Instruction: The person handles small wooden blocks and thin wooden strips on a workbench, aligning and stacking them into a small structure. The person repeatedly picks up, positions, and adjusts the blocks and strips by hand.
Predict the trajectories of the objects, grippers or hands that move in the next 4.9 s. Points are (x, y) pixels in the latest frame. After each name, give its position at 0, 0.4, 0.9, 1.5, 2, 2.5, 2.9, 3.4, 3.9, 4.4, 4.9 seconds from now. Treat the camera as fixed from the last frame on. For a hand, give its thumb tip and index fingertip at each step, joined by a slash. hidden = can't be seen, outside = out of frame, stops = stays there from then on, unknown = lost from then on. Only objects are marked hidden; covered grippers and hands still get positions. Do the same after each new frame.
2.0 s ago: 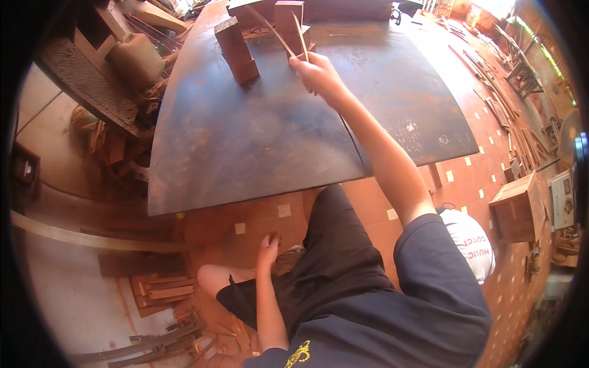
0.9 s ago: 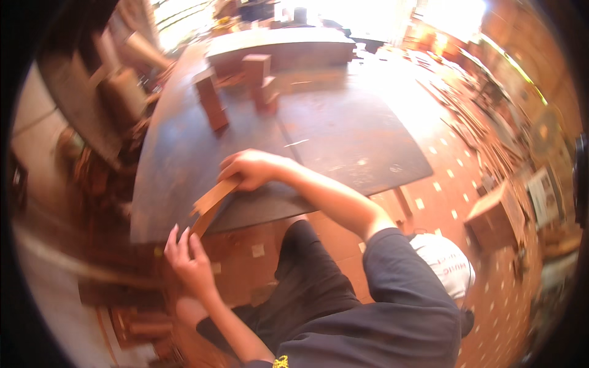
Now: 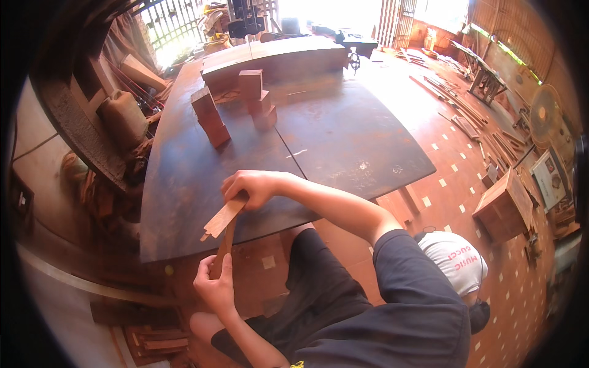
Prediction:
long thin wooden strip: (225, 239) (224, 239) (221, 238) (203, 234) stops
short thin wooden strip: (225, 215) (225, 215) (220, 212) (217, 194) (219, 210) (219, 214) (222, 213) (225, 214) (225, 215) (225, 216) (229, 212)
left hand: (226, 256)/(218, 259) (225, 255)/(217, 259) (220, 255)/(214, 257) (208, 255)/(199, 258) (207, 254)/(198, 257) (207, 252)/(198, 254) (211, 252)/(200, 255) (211, 251)/(199, 254) (210, 252)/(199, 252) stops
right hand: (243, 211)/(232, 207) (243, 212)/(230, 207) (240, 212)/(222, 205) (234, 198)/(223, 186) (237, 212)/(223, 197) (233, 211)/(228, 199) (239, 210)/(233, 201) (242, 209)/(235, 200) (242, 210)/(235, 201) (241, 212)/(235, 203) (245, 207)/(238, 197)

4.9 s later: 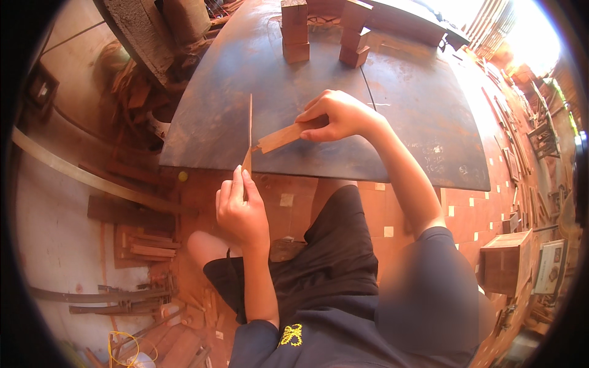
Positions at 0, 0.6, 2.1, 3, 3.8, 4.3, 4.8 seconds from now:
short thin wooden strip: (287, 135) (290, 132) (287, 141) (288, 121) (284, 122) (286, 132) (281, 130)
right hand: (308, 136)/(302, 123) (311, 135)/(307, 121) (308, 139)/(302, 126) (311, 126)/(304, 113) (305, 126)/(301, 116) (306, 135)/(306, 121) (296, 133)/(298, 121)

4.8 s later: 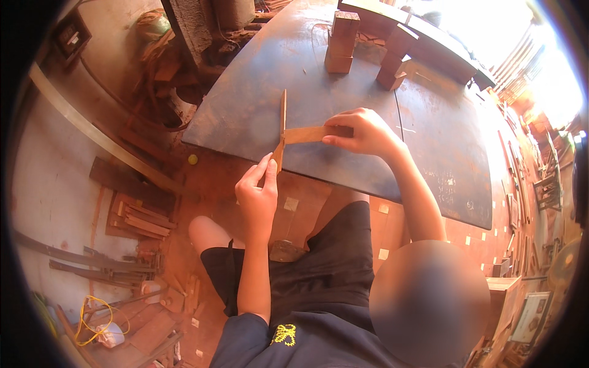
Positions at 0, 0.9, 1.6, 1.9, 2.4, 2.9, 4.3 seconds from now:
long thin wooden strip: (282, 138) (283, 140) (285, 136) (283, 136) (282, 136) (281, 135) (201, 155)
short thin wooden strip: (313, 134) (317, 122) (315, 125) (310, 128) (310, 127) (311, 126) (306, 145)
right hand: (327, 140)/(330, 130) (332, 117)/(339, 120) (329, 129)/(334, 123) (327, 134)/(332, 126) (326, 133)/(331, 126) (328, 133)/(335, 126) (325, 145)/(326, 136)

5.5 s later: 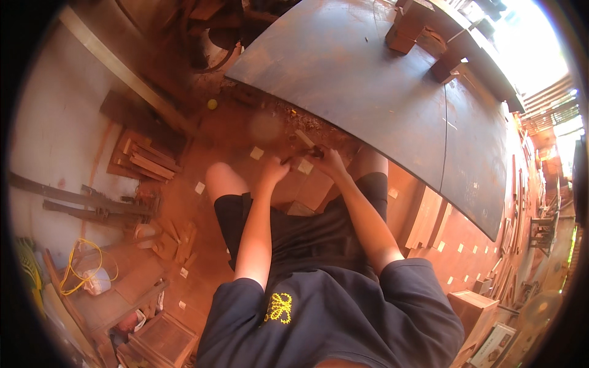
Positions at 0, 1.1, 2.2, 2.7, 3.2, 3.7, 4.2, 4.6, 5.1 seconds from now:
long thin wooden strip: (296, 158) (275, 155) (275, 154) (275, 157) (273, 152) (279, 155) (277, 155) (289, 157) (284, 155)
short thin wooden strip: (307, 142) (294, 145) (291, 149) (287, 150) (288, 151) (289, 153) (302, 164) (446, 145) (449, 93)
left hand: (293, 159)/(288, 164) (274, 140)/(273, 145) (269, 140)/(271, 142) (268, 138)/(272, 144) (275, 147)/(275, 149) (288, 153)/(283, 153) (279, 148)/(278, 151) (282, 145)/(280, 147) (283, 147)/(283, 148)
right hand: (306, 157)/(314, 148) (300, 157)/(305, 151) (297, 161)/(301, 153) (294, 162)/(299, 155) (293, 162)/(298, 158) (293, 167)/(301, 165) (306, 172)/(312, 166) (442, 173)/(443, 171) (451, 111)/(449, 111)

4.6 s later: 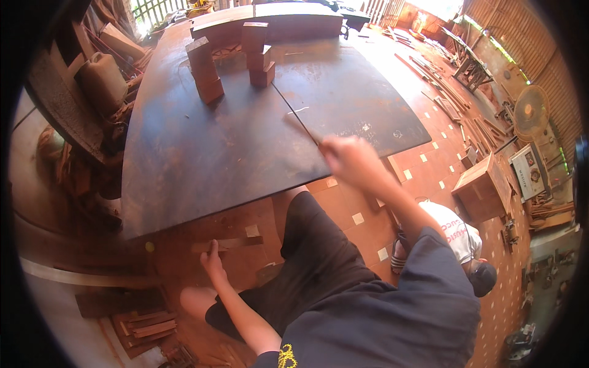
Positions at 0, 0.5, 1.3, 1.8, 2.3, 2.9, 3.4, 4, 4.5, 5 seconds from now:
long thin wooden strip: (225, 244) (220, 246) (221, 247) (221, 250) (215, 257) (213, 251) stops
short thin wooden strip: (306, 132) (279, 84) (287, 98) (284, 94) (293, 50) (275, 73) (263, 81) (254, 83) stops
staggered stack of three wooden blocks: (259, 56) (259, 56) (259, 56) (259, 56) (259, 56) (259, 56) (241, 59) (234, 59) (229, 62) (226, 63)
left hand: (212, 241)/(213, 242) (214, 242)/(216, 242) (213, 243)/(214, 242) (212, 247)/(213, 246) (205, 251)/(207, 250) stops
right hand: (323, 155)/(324, 152) (293, 96)/(292, 97) (299, 98)/(302, 100) (292, 85)/(291, 83) (317, 47)/(308, 46) (279, 91)/(278, 78) (268, 96)/(264, 85) (259, 101)/(257, 89) (257, 103)/(255, 89) unknown

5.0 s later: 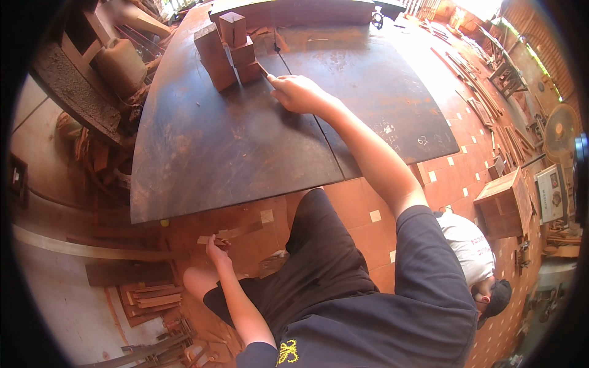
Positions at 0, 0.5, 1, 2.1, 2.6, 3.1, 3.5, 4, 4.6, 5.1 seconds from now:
short thin wooden strip: (266, 72) (264, 72) (311, 52) (294, 54) (297, 51) (294, 57) (297, 54) (291, 55) stops

